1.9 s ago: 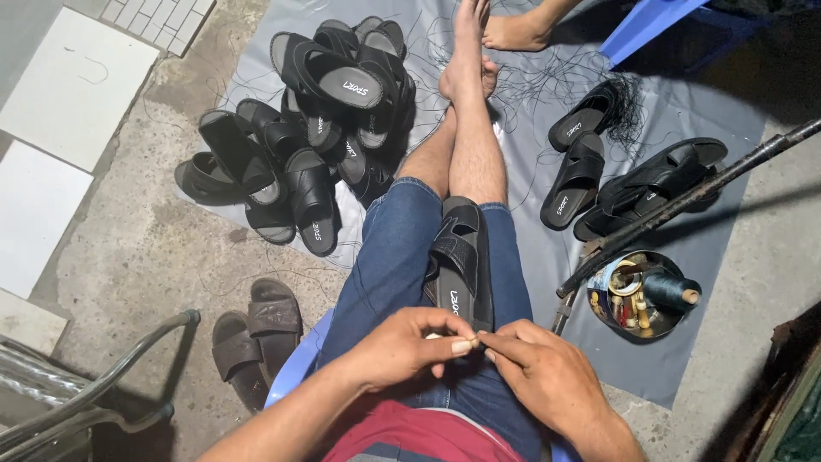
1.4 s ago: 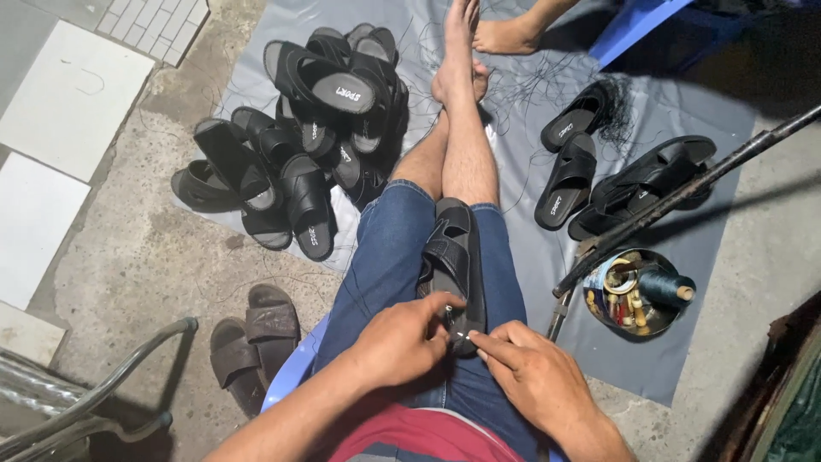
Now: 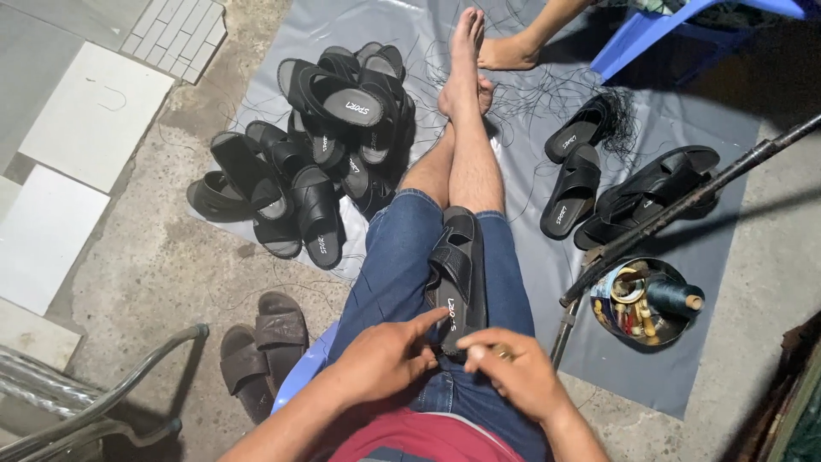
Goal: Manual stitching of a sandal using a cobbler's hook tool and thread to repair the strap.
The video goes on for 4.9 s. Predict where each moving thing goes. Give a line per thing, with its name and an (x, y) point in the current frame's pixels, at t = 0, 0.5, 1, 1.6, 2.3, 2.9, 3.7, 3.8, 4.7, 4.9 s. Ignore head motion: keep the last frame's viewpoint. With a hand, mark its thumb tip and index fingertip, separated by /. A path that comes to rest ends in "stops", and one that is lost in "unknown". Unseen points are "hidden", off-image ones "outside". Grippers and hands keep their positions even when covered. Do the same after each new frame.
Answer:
cobbler's hook tool: (499, 352) (793, 367) (509, 348) (514, 353) (471, 338) (471, 335) (465, 349) (467, 347) (536, 382) (517, 359)
black stitching thread: (449, 344) (604, 338) (464, 347) (474, 344) (405, 309) (460, 343) (440, 345) (439, 339) (488, 358) (482, 349)
left hand: (425, 361)/(443, 310) (427, 336)/(435, 331) (433, 363)/(442, 377) (437, 339)/(456, 327) (371, 306)/(399, 277) (453, 350)/(452, 347) (429, 368)/(430, 363) (420, 373)/(412, 371) (443, 349)/(474, 342) (445, 360)/(472, 339)
right hand: (477, 354)/(464, 343) outside (491, 353)/(487, 345) (490, 356)/(489, 353) (499, 362)/(475, 342) (502, 355)/(479, 338) (482, 374)/(471, 355) (487, 371)/(475, 352) (514, 383)/(506, 356) (493, 362)/(490, 363)

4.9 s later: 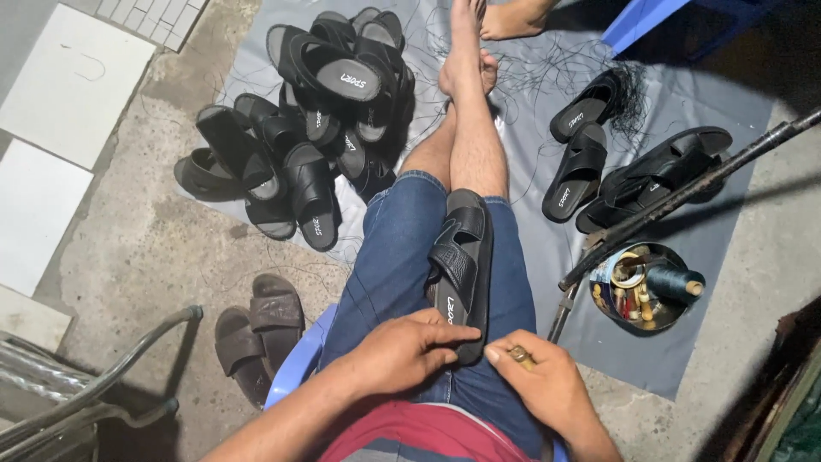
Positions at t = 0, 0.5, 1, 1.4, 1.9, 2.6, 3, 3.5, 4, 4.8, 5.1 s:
cobbler's hook tool: (520, 355) (497, 359) (792, 378) (513, 352) (512, 355) (517, 347) (466, 342) (463, 340) (465, 343) (462, 341) (540, 373)
black stitching thread: (485, 346) (440, 344) (601, 345) (484, 341) (474, 352) (397, 295) (454, 343) (457, 347) (457, 348) (455, 340) (486, 348)
left hand: (447, 359)/(474, 338) (430, 365)/(447, 305) (422, 340)/(432, 330) (422, 352)/(420, 347) (447, 356)/(448, 332) (349, 262)/(353, 248) (449, 361)/(450, 337) (453, 355)/(451, 352) (449, 358)/(446, 354) (438, 353)/(468, 321) (443, 341)/(473, 329)
right hand: (495, 359)/(492, 359) (474, 363)/(458, 350) outside (494, 353)/(495, 329) (487, 361)/(485, 358) (516, 361)/(495, 339) (498, 365)/(474, 348) (492, 364)/(477, 344) (488, 358)/(477, 346) (481, 364)/(470, 347) (518, 371)/(507, 342)

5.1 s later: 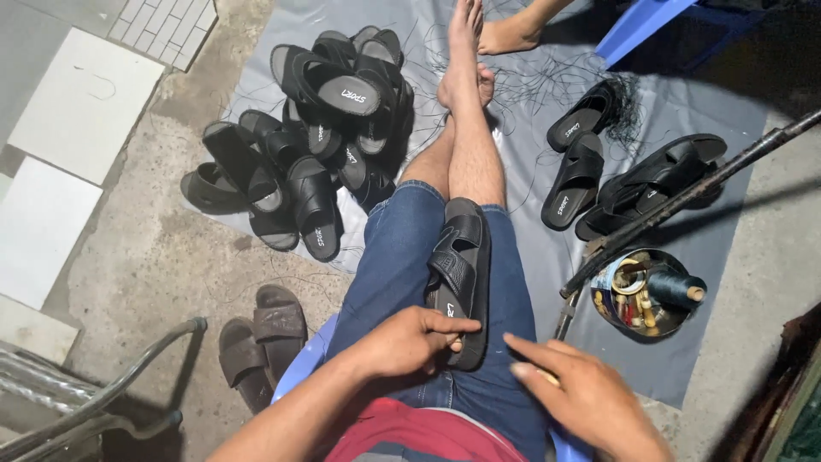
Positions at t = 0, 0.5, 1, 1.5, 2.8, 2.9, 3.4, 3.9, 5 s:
cobbler's hook tool: (544, 375) (508, 354) (692, 337) (517, 344) (514, 345) (474, 336) (469, 340) (476, 340) hidden
black stitching thread: (490, 349) (464, 355) (562, 329) (485, 341) (362, 281) (380, 294) (461, 347) (468, 348) (467, 339)
left hand: (447, 342)/(477, 330) (437, 362)/(459, 308) (433, 330)/(437, 333) (430, 351)/(428, 352) (287, 232)/(271, 215) (330, 269)/(329, 227) (457, 353)/(450, 350) (463, 357)/(462, 356) (451, 337)/(479, 328)
right hand: (522, 372)/(511, 344) (492, 353)/(474, 353) (719, 297)/(727, 309) (496, 347)/(497, 338) (510, 355)/(488, 326) (502, 359)/(481, 339) (510, 359)/(478, 344) (502, 359)/(485, 346) (519, 375)/(484, 348)

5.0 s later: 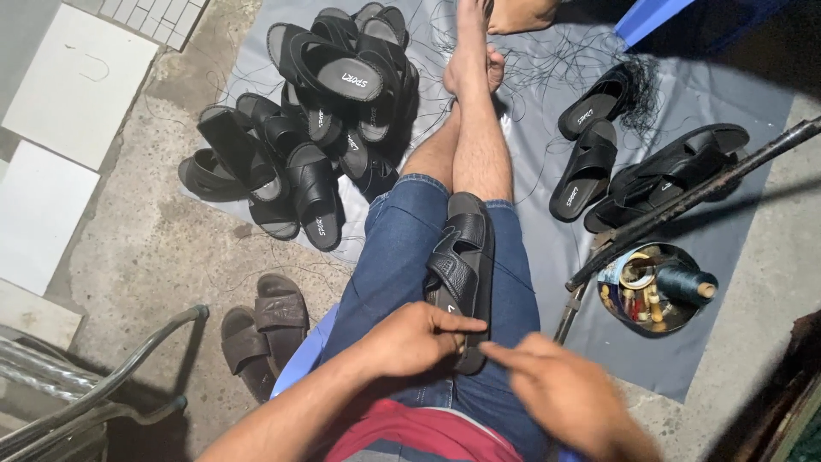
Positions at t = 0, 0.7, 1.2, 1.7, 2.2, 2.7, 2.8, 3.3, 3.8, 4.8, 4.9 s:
cobbler's hook tool: hidden (518, 354) (479, 359) (764, 350) (517, 347) (522, 347) (521, 349) (515, 340) (471, 342) (479, 343) (480, 342)
black stitching thread: (470, 343) (483, 349) (453, 344) (737, 306) (482, 352) (483, 341) (483, 343) (457, 332) (420, 316) (470, 351) (474, 351)
left hand: (452, 342)/(482, 332) (454, 362)/(476, 330) (452, 355)/(458, 322) (417, 340)/(428, 334) (431, 378)/(439, 390) (445, 345)/(457, 330) (443, 344)/(458, 331) (435, 339)/(438, 342) (391, 324)/(398, 313) (466, 362)/(465, 358) (469, 361)/(468, 356)
right hand: (522, 380)/(486, 352) (492, 357)/(491, 360) (466, 366)/(459, 346) outside/(819, 294) (501, 351)/(498, 342) (499, 349)/(492, 346) (499, 351)/(494, 349) (499, 347)/(481, 328) (507, 364)/(478, 344) (508, 361)/(489, 347) (509, 361)/(490, 346)

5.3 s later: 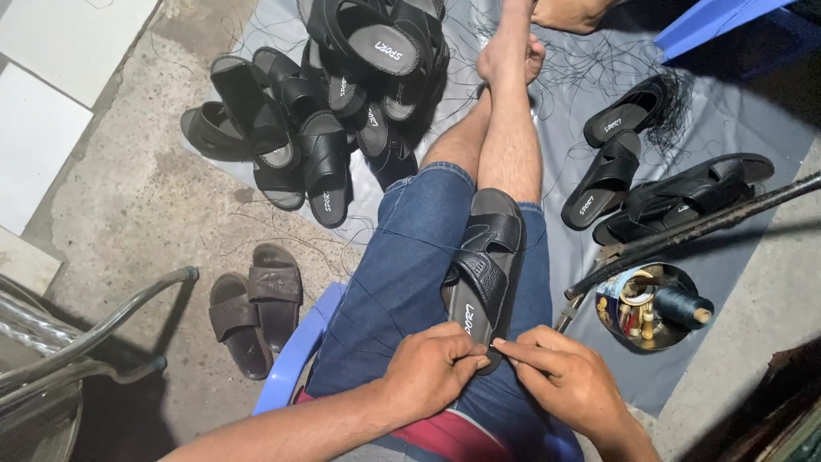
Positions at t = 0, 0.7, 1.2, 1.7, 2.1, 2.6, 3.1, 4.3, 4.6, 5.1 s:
cobbler's hook tool: (491, 345) (486, 334) (476, 332) (530, 345) (533, 359) (524, 345) (482, 343) (527, 333) (524, 335) (529, 344)
black stitching thread: (485, 352) (485, 337) (472, 330) (497, 333) (494, 350) (484, 333) (456, 328) (497, 334) (486, 332) (490, 342)
left hand: (479, 361)/(479, 358) (469, 342)/(473, 346) (453, 341)/(488, 322) (461, 331)/(489, 320) (480, 341)/(483, 339) (472, 336)/(477, 334) (454, 335)/(459, 303) (431, 386)/(443, 403) (465, 351)/(458, 329) (475, 358)/(486, 324)
right hand: (523, 369)/(500, 348) (503, 357)/(489, 341) (503, 360)/(487, 339) (504, 345)/(501, 344) (504, 363)/(516, 372) (493, 344)/(489, 347) (467, 347)/(463, 334) (507, 333)/(506, 324) (502, 335)/(498, 326) (501, 345)/(502, 358)

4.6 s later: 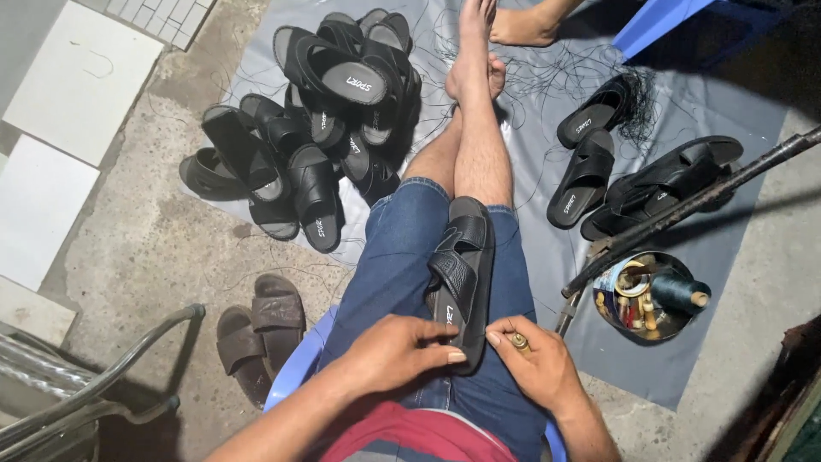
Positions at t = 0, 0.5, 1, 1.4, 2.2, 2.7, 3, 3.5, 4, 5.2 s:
cobbler's hook tool: (517, 340) (519, 347) (502, 343) (470, 335) (477, 336) (474, 340) (475, 349) (476, 351) (462, 346) (511, 358)
black stitching thread: (478, 339) (481, 348) (356, 294) (461, 340) (470, 343) (470, 348) (469, 355) (470, 351) (449, 341) (505, 339)
left hand: (456, 358)/(450, 338) (465, 363)/(474, 330) (272, 252)/(236, 213) (458, 350)/(451, 333) (467, 351)/(465, 348) (467, 357)/(464, 359) (464, 366)/(465, 361) (463, 355)/(469, 357) (433, 349)/(445, 320) (440, 373)/(467, 325)
right hand: (495, 341)/(491, 333) (492, 350)/(495, 363) (510, 354)/(486, 330) (508, 353)/(480, 339) (509, 355)/(488, 338) (501, 356)/(485, 342) (499, 377)/(485, 351) (492, 370)/(481, 352) (484, 370)/(472, 353) (493, 357)/(489, 369)

